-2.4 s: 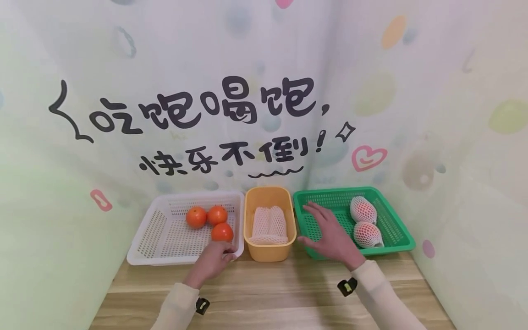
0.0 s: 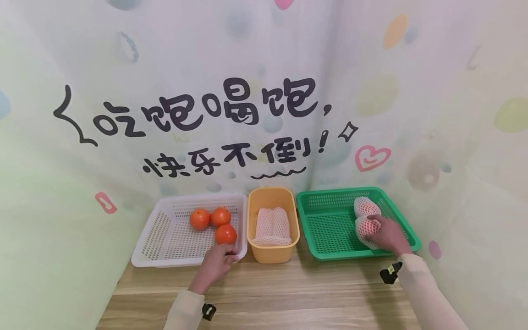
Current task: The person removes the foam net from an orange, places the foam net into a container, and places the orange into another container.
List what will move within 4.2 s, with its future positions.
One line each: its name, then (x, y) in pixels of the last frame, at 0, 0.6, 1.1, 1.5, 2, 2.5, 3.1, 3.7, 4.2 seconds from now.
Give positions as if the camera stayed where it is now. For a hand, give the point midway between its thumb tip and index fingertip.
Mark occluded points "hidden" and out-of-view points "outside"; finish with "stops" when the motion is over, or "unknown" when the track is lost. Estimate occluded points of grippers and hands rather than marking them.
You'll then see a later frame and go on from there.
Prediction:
orange: (368, 229) (359, 225) (338, 229) (319, 234) (297, 255) (285, 273) (279, 283) (279, 291) (280, 293)
white foam net: (368, 231) (358, 227) (337, 230) (318, 235) (297, 256) (284, 273) (279, 284) (279, 292) (280, 292)
left hand: (239, 256) (238, 255) (239, 256) (239, 257) (246, 256) (266, 270) (277, 278) (275, 283) (276, 285)
right hand: (365, 227) (357, 221) (340, 224) (322, 230) (301, 251) (290, 269) (284, 279) (281, 285) (282, 286)

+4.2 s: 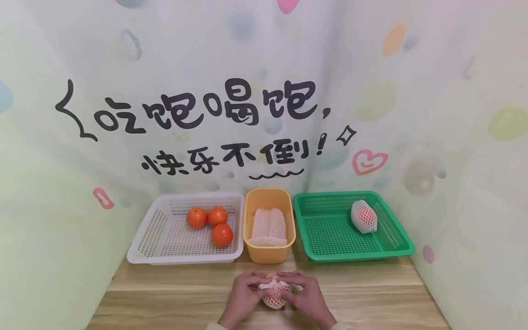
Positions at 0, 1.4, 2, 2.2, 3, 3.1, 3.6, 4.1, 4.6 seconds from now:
white foam net: (275, 291) (273, 292) (273, 290) (273, 292) (271, 288) (271, 288) (267, 289) (269, 281) (273, 264)
left hand: (271, 284) (271, 283) (271, 284) (270, 284) (270, 284) (270, 285) (260, 283) (267, 281) (268, 288)
right hand: (277, 286) (276, 284) (275, 284) (274, 285) (275, 282) (275, 283) (271, 281) (272, 275) (277, 258)

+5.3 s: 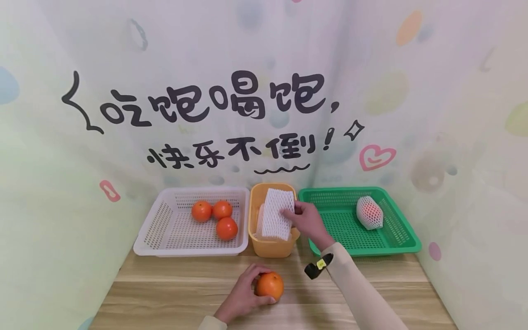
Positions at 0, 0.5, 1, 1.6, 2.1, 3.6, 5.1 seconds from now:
orange: (269, 287) (269, 287) (269, 288) (264, 282) (238, 254) (201, 223) (210, 226)
left hand: (272, 284) (272, 284) (272, 285) (266, 279) (237, 250) (205, 220) (218, 217)
right hand: (280, 209) (276, 204) (277, 199) (271, 204) (261, 218) (232, 249) (231, 249)

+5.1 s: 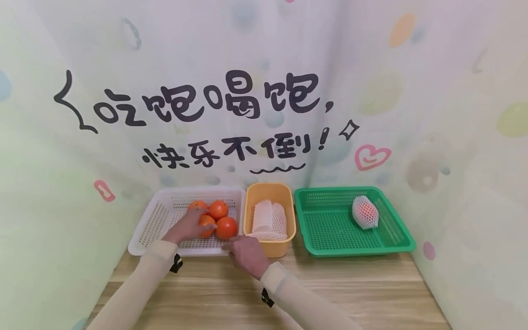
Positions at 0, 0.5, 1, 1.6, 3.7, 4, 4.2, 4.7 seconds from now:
orange: (365, 212) (365, 212) (365, 212) (365, 212) hidden hidden (362, 209) (353, 207)
white foam net: (365, 212) (365, 212) (365, 212) (365, 212) hidden hidden (360, 210) (352, 208)
left hand: (213, 217) (223, 229) (230, 245) (231, 251) stops
right hand: (226, 249) (227, 253) (248, 242) (293, 217) unknown

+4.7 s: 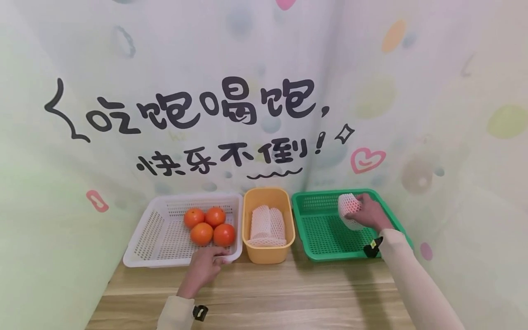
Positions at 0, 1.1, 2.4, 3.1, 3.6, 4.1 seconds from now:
orange: (351, 210) (318, 219) (273, 267) (270, 282) (271, 287) (271, 288)
white foam net: (351, 211) (317, 219) (273, 267) (270, 283) stops
left hand: (228, 258) (228, 258) (254, 267) (264, 276) (266, 281) (266, 283)
right hand: (350, 207) (318, 217) (278, 264) (272, 281) stops

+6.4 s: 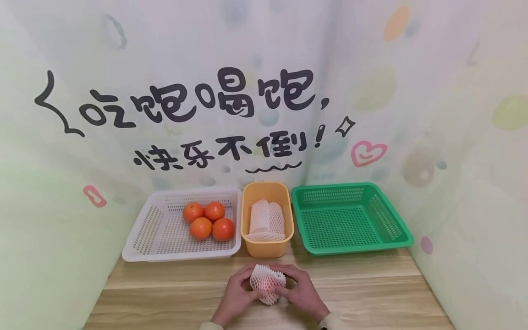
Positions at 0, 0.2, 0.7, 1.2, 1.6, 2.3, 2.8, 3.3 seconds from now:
white foam net: (267, 283) (267, 283) (267, 285) (269, 280) (268, 279) (273, 248) (272, 214) (269, 205)
left hand: (264, 279) (264, 280) (262, 278) (265, 276) (269, 284) (270, 288) stops
right hand: (272, 277) (271, 277) (273, 277) (273, 271) (273, 269) (278, 237) (276, 205) (274, 196)

